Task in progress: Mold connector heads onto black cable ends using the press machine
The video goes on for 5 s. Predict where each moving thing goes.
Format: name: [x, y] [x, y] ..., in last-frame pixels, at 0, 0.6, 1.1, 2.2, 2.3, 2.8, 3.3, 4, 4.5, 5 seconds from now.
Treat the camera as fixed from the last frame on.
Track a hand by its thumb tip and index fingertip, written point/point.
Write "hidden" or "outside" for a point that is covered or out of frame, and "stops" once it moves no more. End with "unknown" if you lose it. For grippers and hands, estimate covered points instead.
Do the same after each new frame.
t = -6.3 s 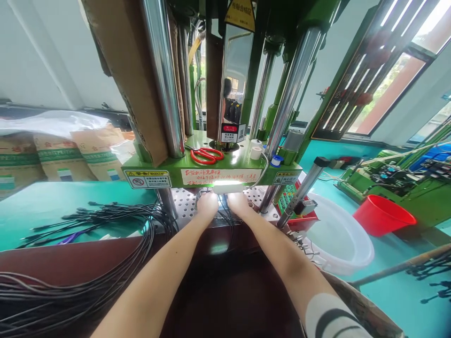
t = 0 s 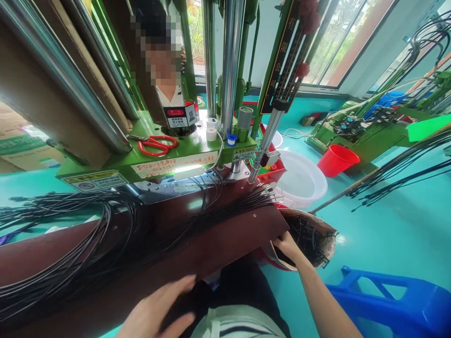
small bunch of black cables: [229, 208] [234, 206] [233, 188] [245, 198] [246, 198] [252, 197] [263, 223] [251, 248] [226, 234] [228, 236]
right hand: [271, 236]/[269, 223] [278, 240]/[274, 217] [277, 258]/[265, 248] [282, 182]/[271, 178] [279, 182]/[270, 179] [278, 187]/[271, 185] [274, 202]/[268, 206] [247, 221]/[232, 209] [231, 187]/[224, 181] [252, 218]/[249, 217]

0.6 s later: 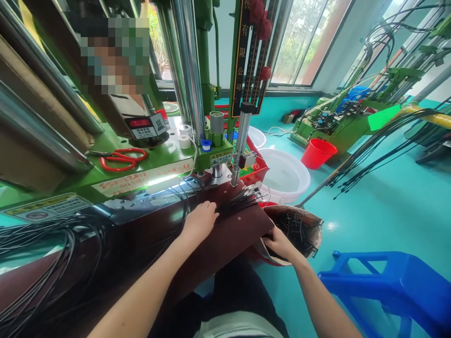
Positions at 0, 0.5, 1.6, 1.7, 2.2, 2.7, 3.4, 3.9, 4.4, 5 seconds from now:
small bunch of black cables: [220, 210] [215, 193] [228, 201] [229, 201] [236, 199] [247, 223] [238, 252] [212, 241] [215, 242] [221, 241]
left hand: [216, 212]/[215, 212] [211, 206]/[208, 205] [219, 212]/[213, 219] [220, 209]/[217, 215] [229, 198]/[228, 201] [254, 232]/[254, 228] [248, 228]/[247, 237] [217, 225]/[218, 230] [221, 227]/[220, 233] [238, 228]/[231, 234]
right hand: [266, 238]/[260, 216] [261, 257]/[250, 249] [258, 181]/[248, 179] [256, 181]/[247, 180] [256, 187]/[249, 185] [252, 202]/[246, 208] [227, 226]/[212, 215] [213, 192]/[206, 187] [236, 221]/[233, 220] [241, 217]/[232, 212]

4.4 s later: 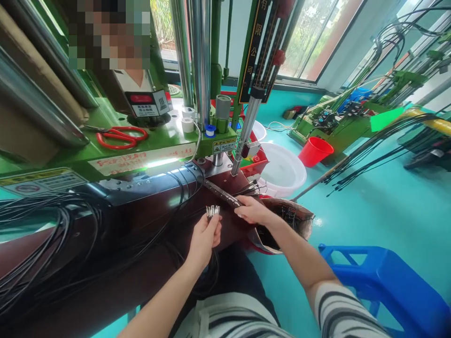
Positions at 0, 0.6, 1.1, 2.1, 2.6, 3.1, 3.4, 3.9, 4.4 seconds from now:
small bunch of black cables: [212, 228] [221, 227] [210, 223] [206, 225] [211, 229] [210, 235] [209, 238] [207, 241] hidden
left hand: [221, 213]/[219, 218] [237, 215]/[230, 220] [221, 204]/[220, 209] [216, 203]/[217, 210] [227, 209]/[220, 213] unknown

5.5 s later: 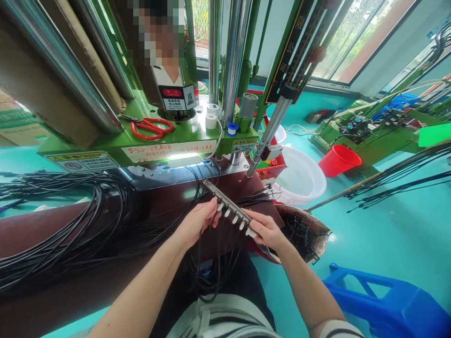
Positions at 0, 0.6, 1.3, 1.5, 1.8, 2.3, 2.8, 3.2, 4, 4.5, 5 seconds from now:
metal fixture bar: [228, 203] [232, 204] [228, 193] [206, 192] [200, 192] [201, 190] [201, 190] [200, 191] [201, 190] [196, 190] [196, 190]
small bunch of black cables: [217, 242] [220, 239] [224, 224] [215, 222] [212, 219] [215, 218] [214, 219] [214, 221] [214, 220] [215, 213] [215, 213]
left hand: [218, 198]/[209, 217] [219, 196]/[210, 212] [202, 225]/[205, 224] [183, 215]/[186, 217] [176, 194]/[176, 198] [179, 196]/[179, 197] stops
right hand: [250, 221]/[239, 210] [247, 224]/[238, 211] [247, 195]/[238, 193] [231, 187]/[222, 188] [226, 183]/[219, 183] [226, 179]/[220, 180] stops

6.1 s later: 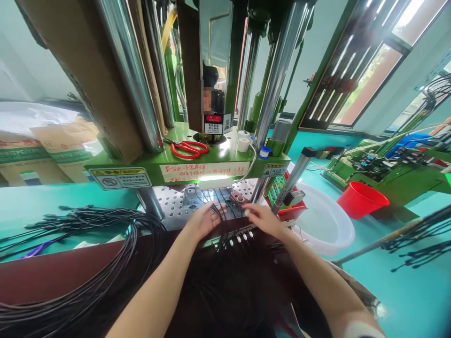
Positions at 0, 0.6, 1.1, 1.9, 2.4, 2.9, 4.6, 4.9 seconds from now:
metal fixture bar: [229, 235] [229, 235] [229, 235] [229, 235] [229, 235] [229, 242] [217, 191] [215, 191]
metal fixture bar: [209, 192] [212, 190] [215, 189] [218, 212] [217, 218] stops
small bunch of black cables: [223, 210] [223, 212] [236, 220] [35, 287] hidden hidden hidden hidden
small bunch of black cables: [240, 263] [240, 263] [240, 263] [240, 263] [240, 263] [241, 271] [219, 214] [221, 215]
left hand: [215, 200]/[218, 201] [216, 199]/[217, 193] [234, 205]/[241, 205] [26, 252]/[14, 288] unknown

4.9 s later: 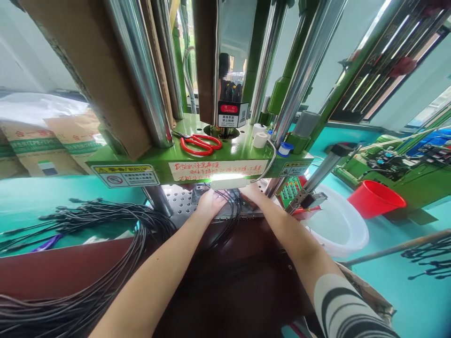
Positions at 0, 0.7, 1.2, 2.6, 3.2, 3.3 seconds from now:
left hand: [218, 185]/[220, 188] [204, 192]/[205, 189] [216, 189]/[211, 186] [217, 186]/[221, 186] [225, 190]/[222, 185] [223, 189]/[220, 184]

